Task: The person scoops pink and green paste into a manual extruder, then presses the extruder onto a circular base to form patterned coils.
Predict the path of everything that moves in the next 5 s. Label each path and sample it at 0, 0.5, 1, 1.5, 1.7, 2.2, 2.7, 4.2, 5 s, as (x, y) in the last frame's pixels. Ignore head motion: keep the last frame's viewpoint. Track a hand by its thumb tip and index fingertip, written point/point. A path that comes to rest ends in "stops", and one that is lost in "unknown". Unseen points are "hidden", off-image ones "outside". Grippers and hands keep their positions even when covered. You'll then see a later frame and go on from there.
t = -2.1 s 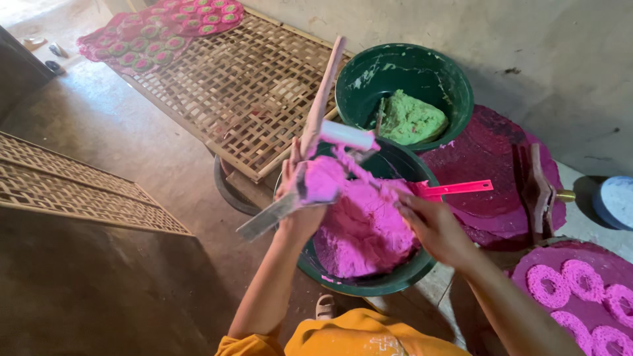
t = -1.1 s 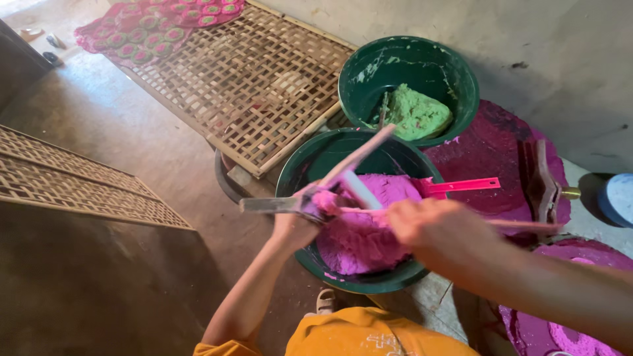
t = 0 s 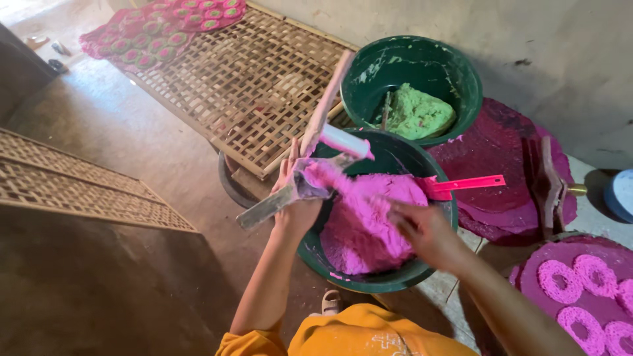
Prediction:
wooden extruder with brass nozzle (pink paste): (309, 166) (290, 131) (497, 264) outside outside outside outside (567, 305) outside
wooden stick with pink paste: (366, 198) (354, 212) (353, 235) stops
round magenta mesh mat with paste coils: (579, 297) (579, 297) (579, 297) (579, 297) (579, 297) (624, 353) (620, 339) stops
circular base stacked with magenta mats: (579, 299) (579, 299) (579, 299) (579, 299) (579, 299) (621, 355) (622, 342) stops
left hand: (323, 173)/(311, 159) (307, 153)/(304, 137) (443, 294)/(468, 265) outside/(579, 349) outside/(595, 348) (501, 324)/(493, 288) (555, 240)/(585, 233) (498, 217)/(513, 229) (534, 343)/(526, 273)
right hand: (389, 218)/(380, 199) (382, 240)/(367, 213) outside/(599, 187) outside outside outside outside (607, 338)/outside outside

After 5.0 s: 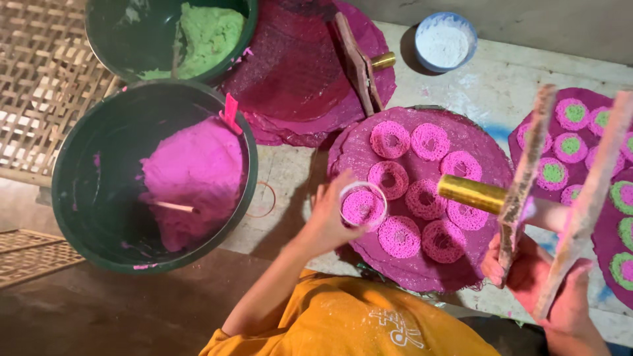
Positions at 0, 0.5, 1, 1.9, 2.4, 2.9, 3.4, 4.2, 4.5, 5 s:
wooden extruder with brass nozzle (pink paste): (539, 210) (502, 206) (282, 72) (277, 75) stops
wooden extruder with brass nozzle (green paste): (360, 67) (360, 67) (360, 67) (297, 40) (239, 268) (62, 253) (70, 141) (49, 151) stops
wooden stick with green paste: (176, 54) (176, 54) (176, 54) (176, 54) (176, 54) (176, 54) (176, 54) (180, 57) (182, 58) (136, 62)
white ring mold: (363, 206) (296, 196) (312, 199) stops
left hand: (368, 228)/(347, 167) (311, 212)/(278, 168) (282, 227)/(263, 211) (291, 241)/(287, 224) (236, 264)/(248, 248) (28, 255)/(51, 241) (81, 169)/(94, 157) (68, 162)/(45, 147) (62, 159)/(44, 148) (64, 164)/(41, 153)
right hand: (598, 264)/(493, 248) (539, 262)/(477, 221) (285, 107)/(315, 82) (331, 80)/(331, 96) (225, 277)/(219, 255) (110, 247)/(137, 237) (13, 12)/outside (188, 30)/(190, 29) (202, 57)/(203, 59) (163, 66)/(162, 62)

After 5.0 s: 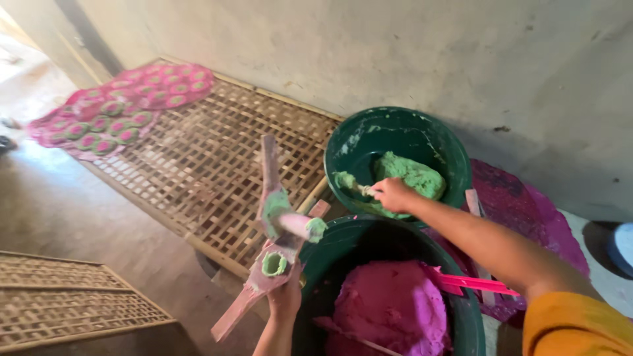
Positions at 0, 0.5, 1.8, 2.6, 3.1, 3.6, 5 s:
wooden extruder with brass nozzle (green paste): (277, 242) (333, 262) (336, 292) (311, 284) (302, 265) (292, 240) (401, 319)
wooden stick with green paste: (360, 188) (403, 242) (347, 289) (344, 262) (336, 273) (335, 281) (431, 194)
left hand: (296, 261)/(280, 245) (349, 273)/(334, 230) (348, 303)/(341, 268) (320, 295)/(299, 251) (324, 269)/(309, 246) (311, 251)/(299, 231) outside/(401, 347)
right hand: (377, 196)/(373, 191) (436, 251)/(421, 241) (363, 319)/(362, 312) (408, 314)/(398, 300) (382, 310)/(378, 299) (377, 316)/(358, 284) (472, 305)/(422, 235)

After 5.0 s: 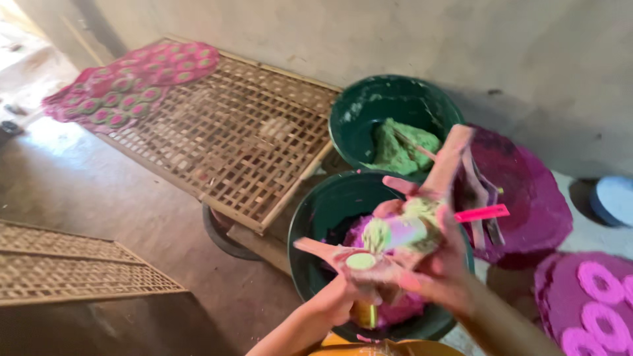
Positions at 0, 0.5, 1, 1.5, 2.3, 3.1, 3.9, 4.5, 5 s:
wooden extruder with brass nozzle (green paste): (388, 242) outside outside outside outside outside outside outside outside
left hand: (376, 300)/(392, 279) outside/(433, 330) outside outside (580, 274)/(606, 271) (626, 257)/outside (627, 226)/outside (598, 214)/(619, 224) (539, 295)/(530, 272)
right hand: (443, 216)/(404, 174) outside outside outside outside outside outside outside outside

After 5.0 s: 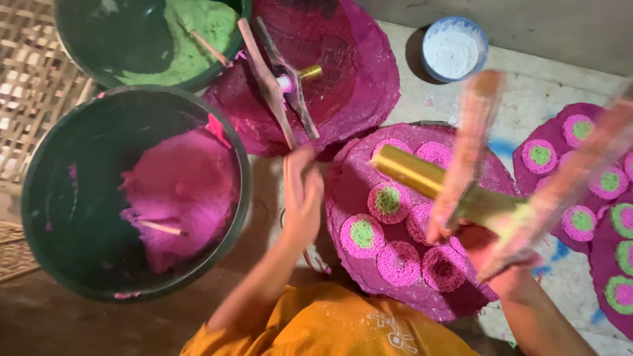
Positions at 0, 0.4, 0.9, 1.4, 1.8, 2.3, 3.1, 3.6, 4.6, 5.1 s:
wooden extruder with brass nozzle (green paste): (485, 206) (586, 227) (438, 213) (377, 180) (370, 175) (402, 236) (443, 226) (441, 206) (465, 247) (515, 240)
round magenta mesh mat with paste coils: (420, 220) (427, 225) (402, 211) stops
circular base stacked with magenta mats: (420, 222) (427, 227) (404, 214) stops
left hand: (319, 178)/(318, 152) (353, 263)/(334, 220) (322, 159)/(340, 119) (284, 111)/(306, 122) (275, 110)/(299, 123) (317, 155)/(336, 166) (361, 136)/(379, 150) (367, 120)/(385, 141) (397, 156)/(412, 176) (456, 137)/(467, 163)
right hand: (518, 232)/(452, 219) outside/(513, 249) (500, 246)/(433, 243) (425, 188)/(420, 220) (414, 189)/(416, 215) (452, 245)/(440, 275) (499, 243)/(477, 266) (480, 223)/(470, 252) (502, 266)/(492, 292) (560, 264)/(537, 294)

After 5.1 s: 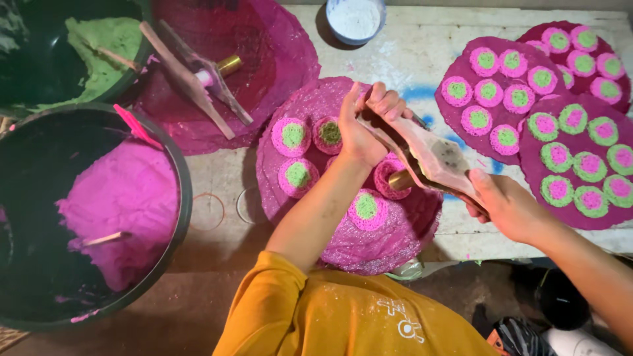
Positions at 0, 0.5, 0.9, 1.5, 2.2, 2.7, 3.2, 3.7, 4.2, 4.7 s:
wooden extruder with brass nozzle (green paste): (430, 160) (425, 153) (422, 129) (396, 127) (258, 38) (272, 44) stops
round magenta mesh mat with paste coils: (351, 176) (351, 176) (351, 176) (351, 176) (351, 176) (351, 176) (350, 167) (393, 169) (500, 183) (513, 208)
left hand: (353, 84)/(370, 104) (352, 83)/(369, 104) (355, 60)/(368, 79) (315, 44)/(356, 60) (224, 242)/(229, 234) (272, 189)/(266, 173) (283, 167)/(284, 148) (356, 138)/(367, 109) (447, 138)/(460, 120) (281, 191)/(280, 172)
right hand: (476, 173)/(472, 209) (461, 167)/(460, 194) (459, 148)/(460, 177) (425, 144)/(408, 160) (275, 59)/(285, 42) (438, 144)/(442, 132) (426, 161)/(434, 155) (474, 145)/(474, 146) (576, 217)/(593, 220) (517, 211)/(522, 206)

